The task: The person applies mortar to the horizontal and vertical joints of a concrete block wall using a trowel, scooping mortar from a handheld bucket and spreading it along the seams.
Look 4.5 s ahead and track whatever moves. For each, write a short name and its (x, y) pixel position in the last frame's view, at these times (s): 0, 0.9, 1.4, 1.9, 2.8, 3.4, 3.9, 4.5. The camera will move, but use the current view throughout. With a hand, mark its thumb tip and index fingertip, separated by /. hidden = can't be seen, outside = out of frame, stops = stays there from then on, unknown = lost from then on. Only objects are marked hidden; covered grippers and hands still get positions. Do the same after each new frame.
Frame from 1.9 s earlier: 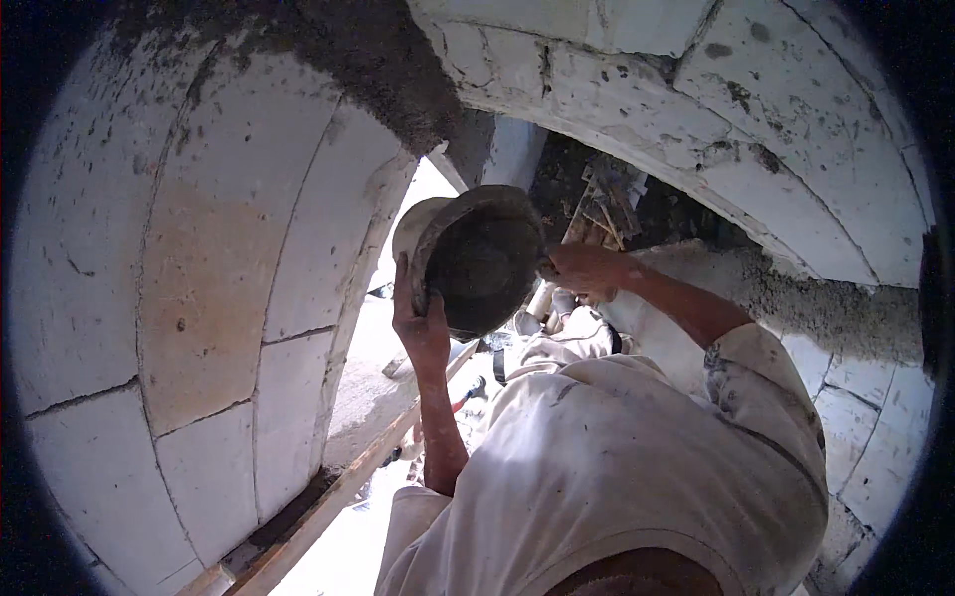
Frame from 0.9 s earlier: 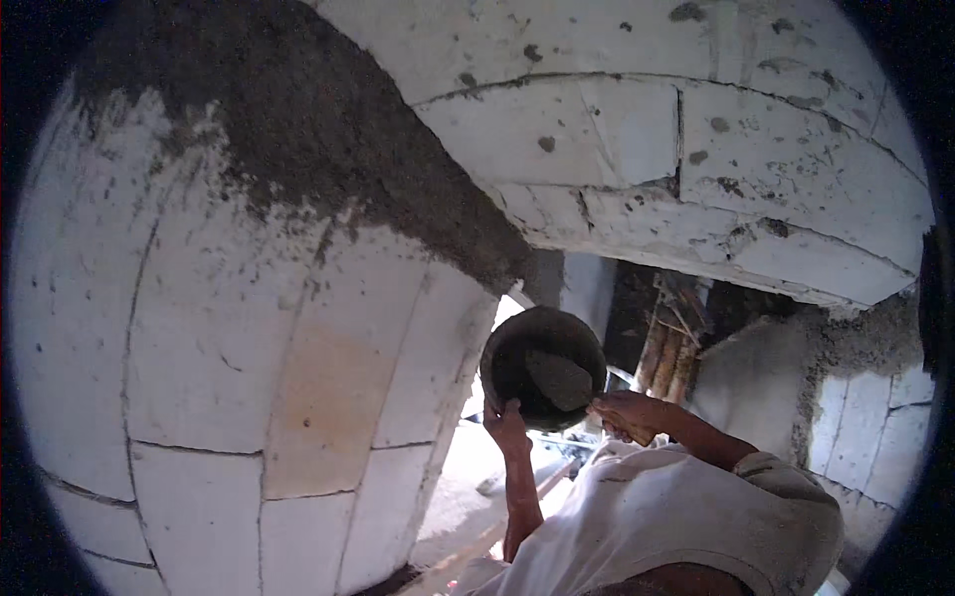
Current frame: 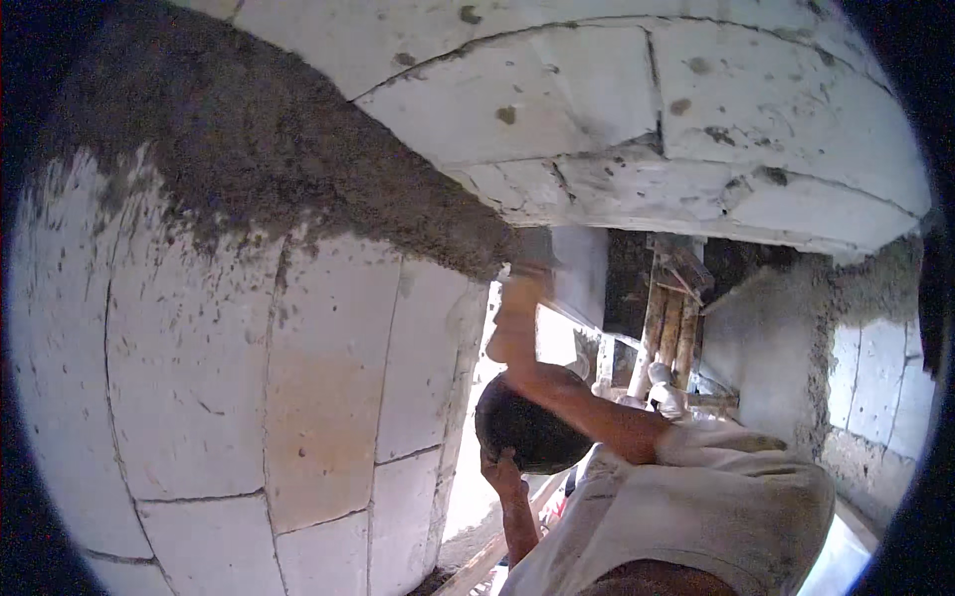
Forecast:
round mortar bucket: (534, 423) (524, 425) (533, 443) (523, 434) (529, 429) (522, 434) (526, 426) (528, 416)
wooden-handled trowel: (525, 271) (489, 260) (497, 260) (446, 253) (303, 154) (471, 256) (359, 141) (434, 211)
left hand: (517, 445)/(500, 429) (504, 455)/(485, 441) (514, 474)/(495, 461) (505, 467)/(487, 455) (511, 458)/(490, 445) (501, 461)/(481, 448) (507, 458)/(492, 445) (510, 450)/(491, 435)
right hand: (481, 308)/(492, 288) (517, 269)/(520, 266) (507, 264)/(513, 277) (453, 244)/(440, 261) (324, 151)/(349, 168) (480, 259)/(487, 274) (378, 137)/(409, 158) (441, 218)/(449, 234)

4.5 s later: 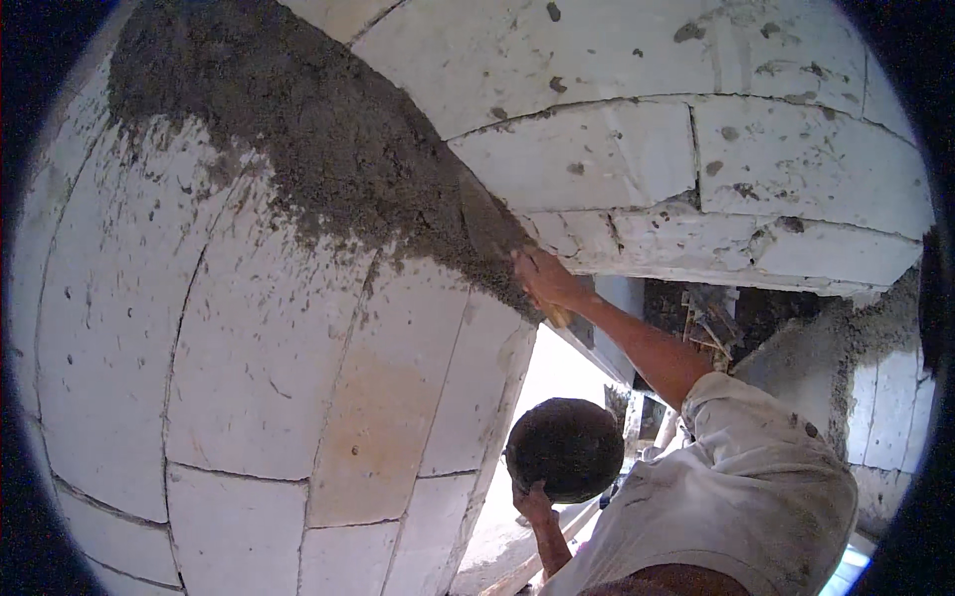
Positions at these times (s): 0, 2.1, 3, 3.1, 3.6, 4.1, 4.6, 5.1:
round mortar bucket: (564, 450) (568, 452) (569, 481) (571, 482) (573, 485) (583, 486) (594, 486) (583, 469)
wooden-handled trowel: (507, 249) (583, 323) (581, 324) (572, 312) (525, 324) (571, 326) (556, 334) (573, 340)
left hand: (542, 481)/(526, 465) (552, 470)/(535, 455) (549, 508)/(535, 501) (552, 508)/(538, 501) (557, 508)/(540, 501) (567, 513)/(551, 507) (577, 515)/(564, 509) (573, 498)/(554, 491)
right hand: (514, 255)/(518, 271) (574, 370)/(569, 357) (594, 326)/(583, 336) (590, 308)/(580, 317) (543, 325)/(535, 341) (584, 330)/(585, 341) (572, 336)/(565, 355) (589, 341)/(581, 358)

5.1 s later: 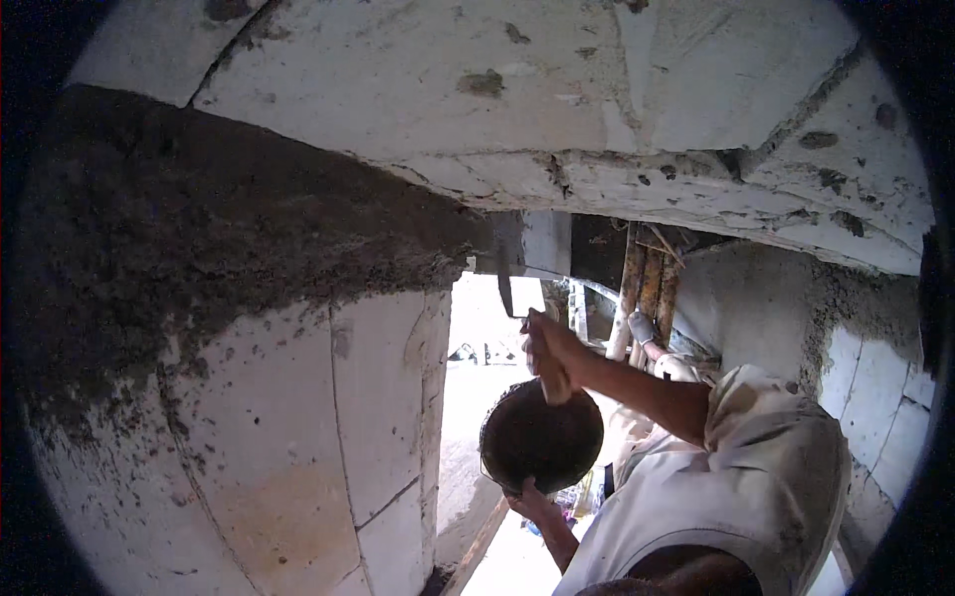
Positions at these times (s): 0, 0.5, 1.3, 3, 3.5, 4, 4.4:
round mortar bucket: (540, 438) (552, 470) (525, 442) (499, 440) (479, 439) (505, 451) (493, 470)
wooden-handled trowel: (507, 302) (472, 267) (556, 415) (540, 452) hidden (122, 490) (403, 501)
left hand: (534, 474)/(511, 465) (551, 506)/(528, 504) (500, 475)/(480, 468) (484, 479)/(449, 463) (469, 478)/(433, 458) (483, 481)/(460, 464) (481, 506)/(451, 488)
right hand: (529, 303)/(521, 325) (480, 266)/(472, 287) (607, 431)/(573, 414) (564, 451)/(562, 453) outside/(833, 500) (227, 529)/(202, 514) (483, 519)/(467, 496)

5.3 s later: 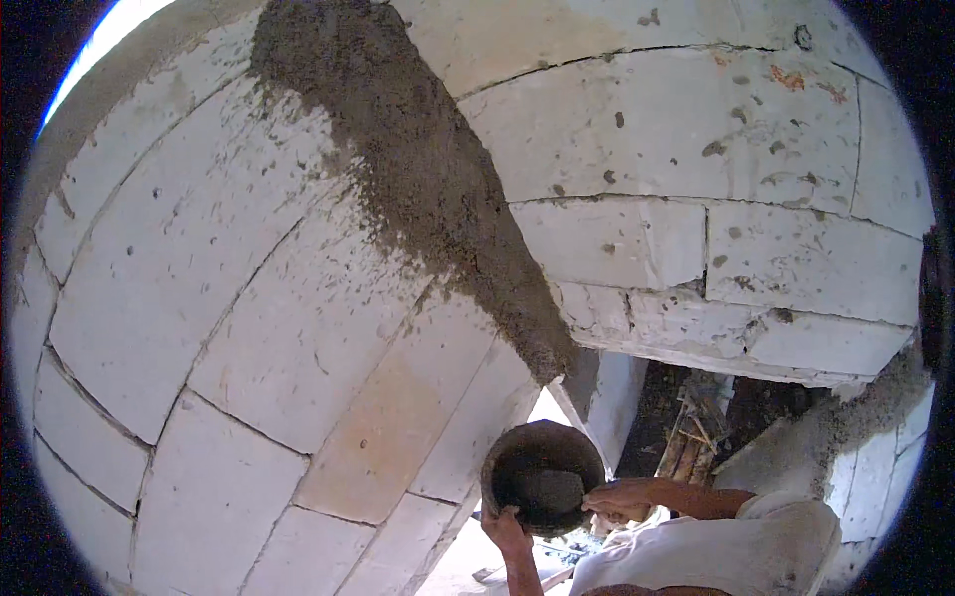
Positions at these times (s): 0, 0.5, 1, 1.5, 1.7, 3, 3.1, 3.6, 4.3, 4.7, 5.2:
round mortar bucket: (543, 477) (542, 472) (536, 497) (517, 512) (511, 496) (554, 468) (549, 473) (547, 495) (525, 515) (541, 489) (551, 475)
wooden-handled trowel: (573, 496) (563, 407) (706, 51) (483, 463) (557, 457) (586, 490) (579, 471) hidden (473, 478) (581, 497) (577, 502)
left hand: (521, 505)/(502, 479) (515, 505)/(491, 481) (517, 525)/(495, 505) (486, 534)/(471, 519) (492, 524)/(470, 499) (525, 496)/(507, 477) (522, 499)/(503, 479) (518, 517)/(495, 492) (497, 539)/(480, 524) (523, 498)/(510, 480) (520, 499)/(504, 483)
right hand: (589, 495)/(582, 511) (614, 413)/(581, 432) (577, 121)/(592, 117) (530, 501)/(527, 481) (599, 475)/(600, 462) (617, 480)/(602, 501) (624, 461)/(601, 485) (731, 5)/(765, 6) (538, 502)/(520, 481) (607, 507)/(595, 499) (591, 500)/(584, 513)

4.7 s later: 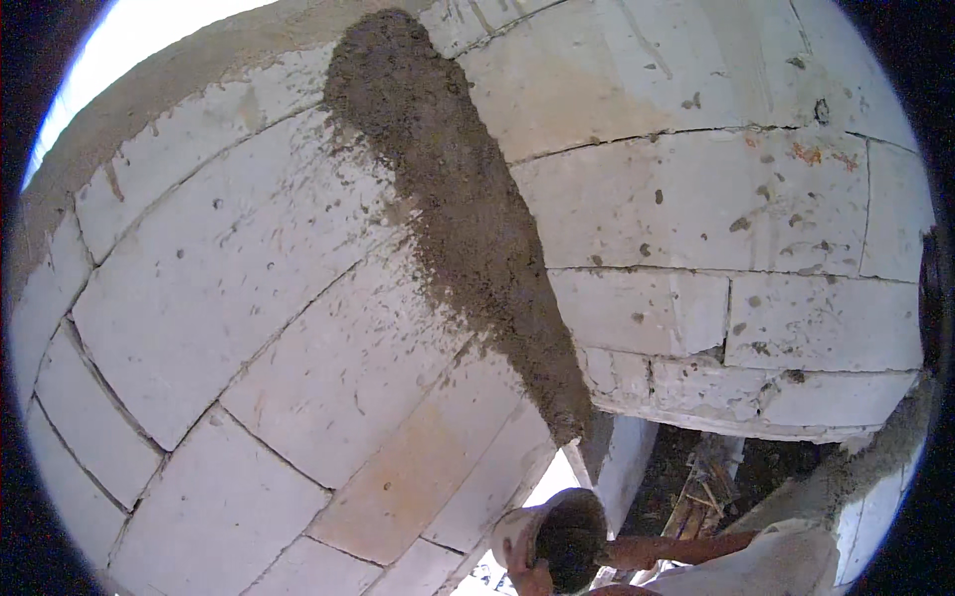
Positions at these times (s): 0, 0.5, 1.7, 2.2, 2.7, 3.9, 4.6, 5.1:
round mortar bucket: (552, 542) (564, 530) (548, 551) (533, 568) (556, 537) (571, 505) (585, 503) (565, 507)
wooden-handled trowel: (589, 553) (586, 556) (643, 14) (488, 517) (579, 554) (619, 494) (606, 528) (595, 520)
left hand: (534, 550)/(522, 531) (530, 550)/(515, 534) (512, 578)/(493, 561) (504, 582)/(487, 569) (524, 555)/(511, 536) (547, 540)/(519, 507) (554, 539)/(540, 511) (537, 536)/(517, 512)
right hand: (614, 564)/(603, 555) (600, 555)/(592, 568) (526, 87)/(556, 74) (549, 551)/(534, 525) (599, 558)/(597, 544) (632, 516)/(635, 502) (635, 519)/(614, 545) (634, 506)/(606, 528)

